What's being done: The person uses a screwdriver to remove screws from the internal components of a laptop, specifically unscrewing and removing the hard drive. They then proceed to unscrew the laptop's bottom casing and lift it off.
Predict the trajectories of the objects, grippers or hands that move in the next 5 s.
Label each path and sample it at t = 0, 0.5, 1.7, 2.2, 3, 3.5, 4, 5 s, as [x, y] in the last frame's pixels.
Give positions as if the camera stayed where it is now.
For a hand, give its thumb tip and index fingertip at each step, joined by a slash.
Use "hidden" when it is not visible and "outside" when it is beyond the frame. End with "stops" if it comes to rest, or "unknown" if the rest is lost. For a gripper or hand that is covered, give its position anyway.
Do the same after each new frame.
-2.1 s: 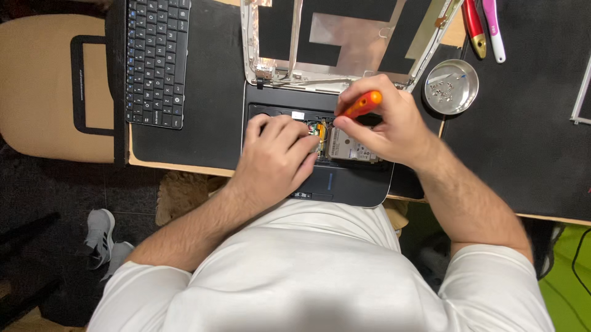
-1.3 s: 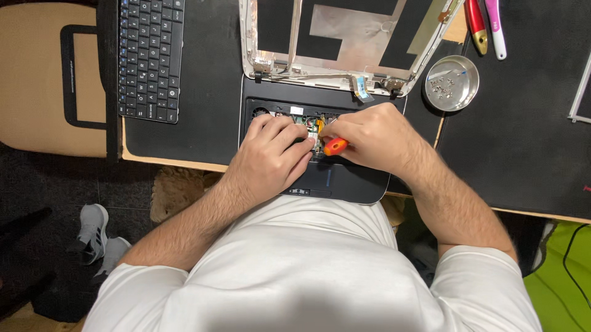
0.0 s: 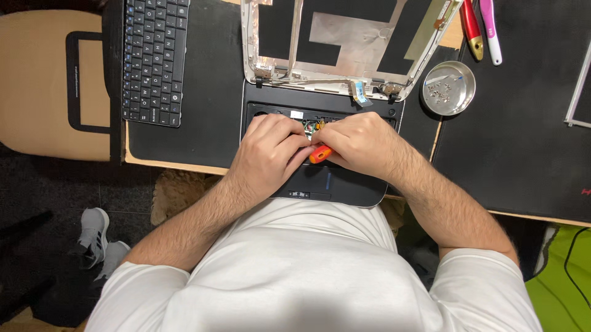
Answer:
red and orange screwdriver: [321, 153] [332, 144] [349, 113] [347, 114] [349, 112] [347, 112] [336, 117] [344, 114]
right hand: [320, 156]/[319, 140] [322, 147]/[325, 138] [333, 111]/[342, 105] [330, 114]/[338, 107] [330, 113]/[339, 106] [332, 115]/[337, 78] [348, 120]/[338, 113] [356, 110]/[342, 105]

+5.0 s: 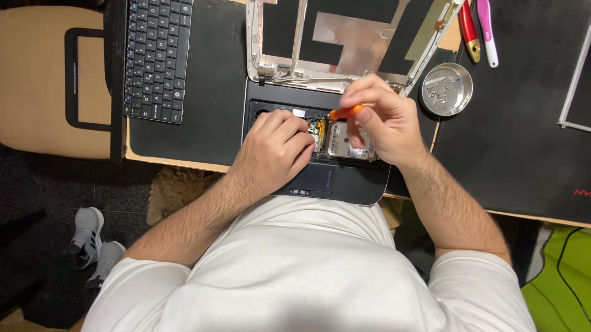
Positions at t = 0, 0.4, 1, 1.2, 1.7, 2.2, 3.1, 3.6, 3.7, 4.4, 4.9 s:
red and orange screwdriver: [345, 113] [348, 110] [353, 116] [353, 109] [353, 113] [348, 109] [347, 103] [355, 99] [351, 100] [352, 101] [350, 110]
right hand: [357, 108]/[344, 103] [362, 104]/[342, 99] [351, 120]/[351, 107] [367, 105]/[341, 96] [357, 119]/[354, 96] [363, 102]/[344, 99] [361, 102]/[340, 84] [375, 97]/[352, 80] [366, 101]/[345, 86] [369, 101]/[349, 87] [350, 116]/[349, 86]

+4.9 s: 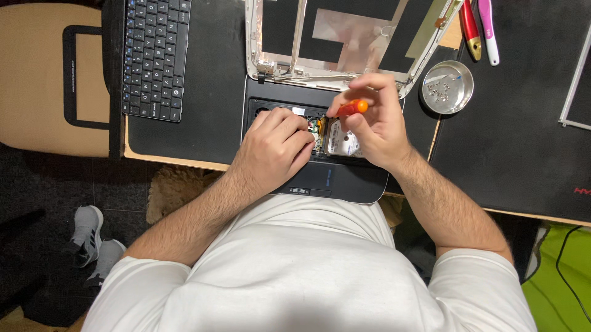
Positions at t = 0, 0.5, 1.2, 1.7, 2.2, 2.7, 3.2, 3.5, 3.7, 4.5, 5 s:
right hand: [350, 114]/[350, 84] [376, 97]/[352, 83] [366, 105]/[349, 90] [363, 107]/[346, 91] [365, 107]/[344, 88] [356, 109]/[348, 87] [337, 111]/[341, 97] [340, 106]/[343, 93] [342, 104]/[344, 93] [344, 103]/[348, 94] [341, 123]/[347, 114]

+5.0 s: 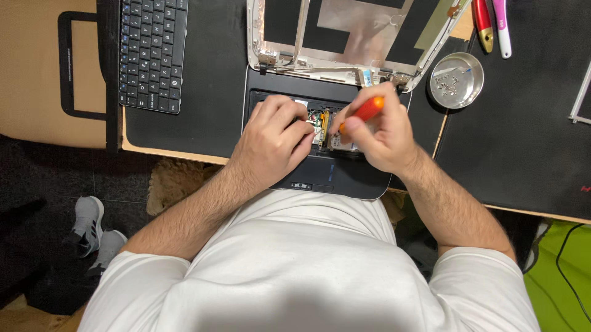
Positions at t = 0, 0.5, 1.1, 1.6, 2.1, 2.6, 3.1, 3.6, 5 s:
red and orange screwdriver: [363, 113] [348, 130] [344, 135] [344, 136] [344, 136] [346, 142] [342, 139] [348, 118] [550, 86]
left hand: [311, 129]/[308, 132] [310, 130]/[308, 131] [310, 130]/[309, 132] [310, 130]/[309, 133] [309, 129]/[308, 132] [313, 131]/[310, 132] [314, 131]/[310, 133] [313, 132]/[308, 133] [322, 148]/[314, 126]
right hand: [346, 118]/[353, 107] [327, 134]/[336, 127] [325, 140]/[325, 131] [338, 152]/[327, 150] [352, 134]/[333, 124] [340, 159]/[339, 134] [348, 135]/[329, 140] [353, 118]/[332, 108] [516, 67]/[526, 72]

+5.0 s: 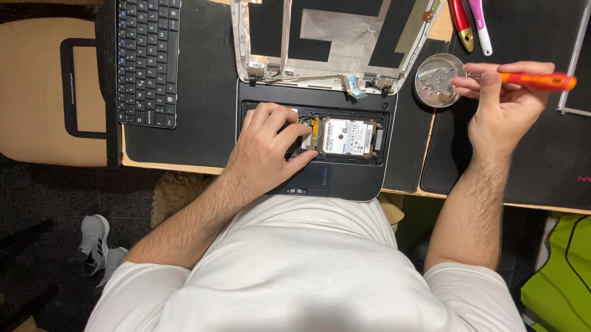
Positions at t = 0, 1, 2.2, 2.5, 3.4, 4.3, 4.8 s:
red and orange screwdriver: [528, 80] [483, 98] [486, 104] [482, 102] [451, 112] [409, 126] [412, 124]
small white wireless card: [307, 140] [306, 143] [199, 103] stops
left hand: [314, 153]/[305, 132] [313, 154]/[307, 133] [298, 159]/[294, 150] [306, 161]/[310, 147] stops
right hand: [494, 64]/[505, 68] [451, 86]/[459, 89] [464, 95]/[458, 95] [452, 90]/[470, 84] [421, 111]/[482, 84] [407, 135]/[412, 110] [428, 133]/[407, 115]

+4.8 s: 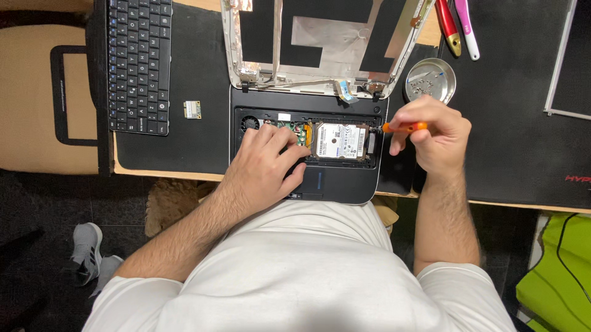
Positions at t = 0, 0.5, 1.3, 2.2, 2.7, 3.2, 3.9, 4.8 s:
red and orange screwdriver: [404, 127] [405, 127] [407, 121] [402, 122] [406, 116] [430, 110] [495, 90] [404, 150]
right hand: [420, 136]/[399, 118] [423, 129]/[408, 120] [437, 109]/[414, 103] [425, 118]/[405, 112] [432, 110]/[406, 97] [470, 106]/[442, 90] [466, 73]/[482, 81] [376, 144]/[401, 135]

